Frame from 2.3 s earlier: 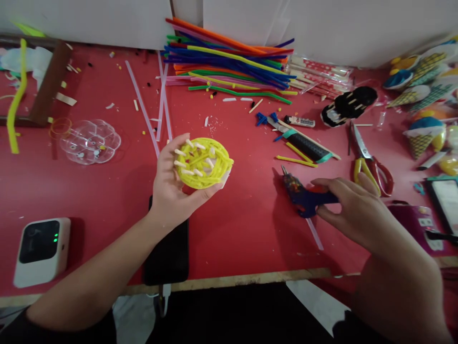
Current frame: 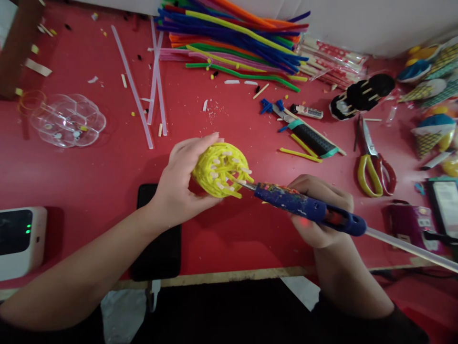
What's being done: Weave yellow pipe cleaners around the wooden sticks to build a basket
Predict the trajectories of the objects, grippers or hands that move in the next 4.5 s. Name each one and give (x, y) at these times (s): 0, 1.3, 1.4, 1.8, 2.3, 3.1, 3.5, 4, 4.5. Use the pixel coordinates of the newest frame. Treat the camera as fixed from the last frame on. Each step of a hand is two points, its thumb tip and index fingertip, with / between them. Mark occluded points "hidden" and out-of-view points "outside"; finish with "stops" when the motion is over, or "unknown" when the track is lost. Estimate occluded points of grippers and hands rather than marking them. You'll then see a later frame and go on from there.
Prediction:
yellow pipe cleaner basket with wooden sticks: (222, 170) (217, 165) (213, 159) (223, 169) (226, 173) (230, 177) stops
blue hot glue gun: (304, 205) (302, 209) (307, 209) (310, 184) (322, 184) stops
left hand: (230, 197)/(226, 137) (226, 188)/(213, 132) (225, 187)/(206, 130) (228, 195)/(220, 149) (222, 196)/(223, 146) (227, 199)/(228, 188) (225, 196)/(239, 187) (228, 194)/(236, 190) (227, 192)/(235, 190)
right hand: (291, 211)/(290, 206) (292, 213)/(284, 199) (298, 210)/(291, 195) (337, 190)/(317, 175) (245, 199)/(248, 199) (245, 191)/(246, 192) (246, 187)/(244, 191) (247, 191)/(243, 195) (265, 188)/(260, 179)

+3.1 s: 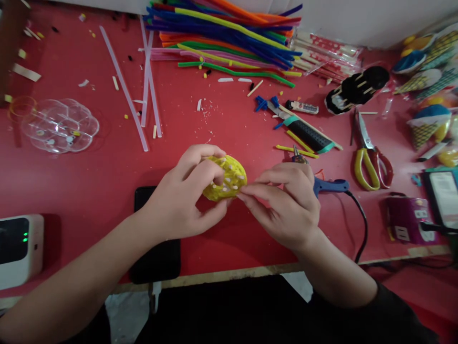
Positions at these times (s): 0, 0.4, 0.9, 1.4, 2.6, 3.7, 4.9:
yellow pipe cleaner basket with wooden sticks: (225, 178) (226, 179) (225, 179) (226, 178) (223, 184) (211, 187) (214, 186)
left hand: (224, 199)/(223, 188) (221, 196)/(234, 187) (224, 194)/(232, 190) (223, 193)/(231, 191) (222, 200)/(232, 164) (222, 201)/(230, 165) (223, 201)/(227, 165)
right hand: (242, 191)/(242, 192) (242, 187)/(240, 191) (243, 191)/(239, 195) (261, 187)/(255, 179) (250, 195)/(245, 188) (215, 195)/(236, 209) unknown

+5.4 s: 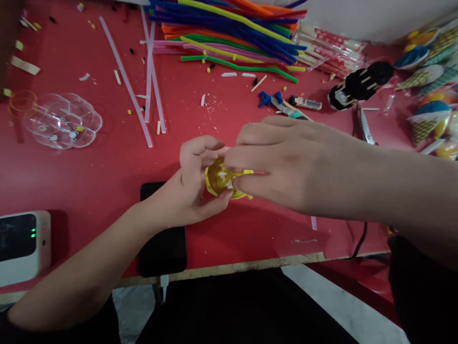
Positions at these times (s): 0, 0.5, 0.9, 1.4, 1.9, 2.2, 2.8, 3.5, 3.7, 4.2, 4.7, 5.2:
yellow pipe cleaner basket with wooden sticks: (225, 179) (233, 183) (230, 191) (221, 195) (226, 205) (231, 207) (228, 209) (233, 211) (228, 207) (228, 208) (225, 209) (221, 209)
left hand: (227, 199)/(238, 158) (234, 196)/(248, 164) (236, 168)/(220, 157) (229, 172)/(232, 167) (218, 182)/(227, 176) (219, 189)/(226, 182) (225, 183)/(235, 178) (228, 187)/(242, 185) (248, 224)/(252, 223) (237, 209)/(237, 185) (237, 209)/(237, 181) (201, 195)/(229, 169)
right hand: (233, 176)/(241, 189) (273, 188)/(268, 197) (263, 181)/(259, 174) (251, 204)/(251, 203) (247, 198)/(245, 200) (251, 198)/(242, 197) (244, 210)/(238, 204) (256, 209)/(241, 208) (255, 210)/(241, 210) (297, 192)/(299, 187) (285, 185)/(295, 191) (262, 184)/(257, 183)

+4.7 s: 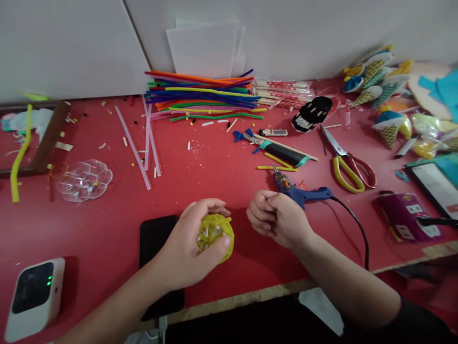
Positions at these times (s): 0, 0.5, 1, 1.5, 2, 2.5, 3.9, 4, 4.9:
left hand: (224, 236)/(224, 210) (180, 229)/(214, 200) (160, 198)/(201, 193) (176, 195)/(194, 195) (190, 196)/(192, 195) (214, 191)/(207, 184) (235, 189)/(227, 185) (236, 191)/(229, 187) (200, 154)/(209, 158)
right hand: (263, 208)/(273, 212) (240, 211)/(241, 209) (279, 203)/(273, 203) (251, 193)/(248, 183) (244, 192)/(243, 193) (252, 183)/(225, 185) (239, 188)/(235, 182) (238, 188)/(235, 190) (236, 192)/(233, 197)

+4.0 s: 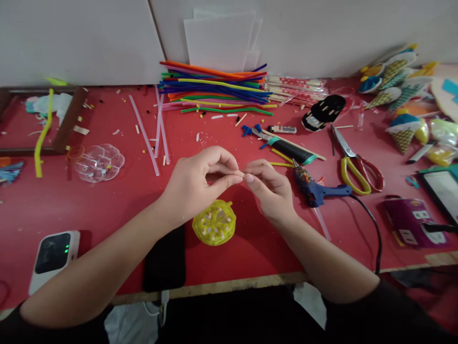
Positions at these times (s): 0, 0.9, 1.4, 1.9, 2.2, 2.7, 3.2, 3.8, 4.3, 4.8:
yellow pipe cleaner basket with wooden sticks: (214, 223) (214, 223) (214, 223) (215, 218) (215, 204) (217, 196) (218, 193) (218, 193) (218, 190) (222, 192)
left hand: (240, 179)/(234, 174) (207, 144)/(216, 149) (210, 152)/(207, 152) (231, 240)/(205, 198) (227, 224)/(207, 186) (212, 210)/(211, 180) (215, 204)/(214, 200) (217, 205)/(225, 199) (220, 203)/(221, 200) (222, 196)/(224, 196)
right hand: (243, 176)/(239, 179) (240, 181)/(237, 186) (238, 198)/(245, 203) (233, 226)/(225, 199) (235, 217)/(231, 177) (229, 200)/(229, 196) (245, 200)/(241, 192) (231, 205)/(229, 210) (231, 202)/(227, 205) (235, 203)/(240, 200)

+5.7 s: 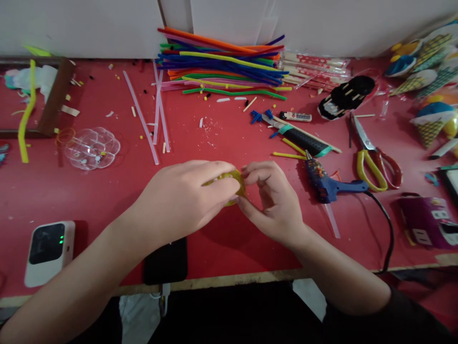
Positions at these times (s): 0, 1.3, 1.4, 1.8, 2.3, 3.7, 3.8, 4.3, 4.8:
right hand: (239, 195)/(245, 188) (250, 197)/(246, 199) (245, 197)/(242, 202) (237, 197)/(235, 201) (238, 197)/(245, 186) (231, 196)/(232, 186) (231, 196)/(232, 186) (239, 196)/(237, 195) (234, 193)/(228, 193)

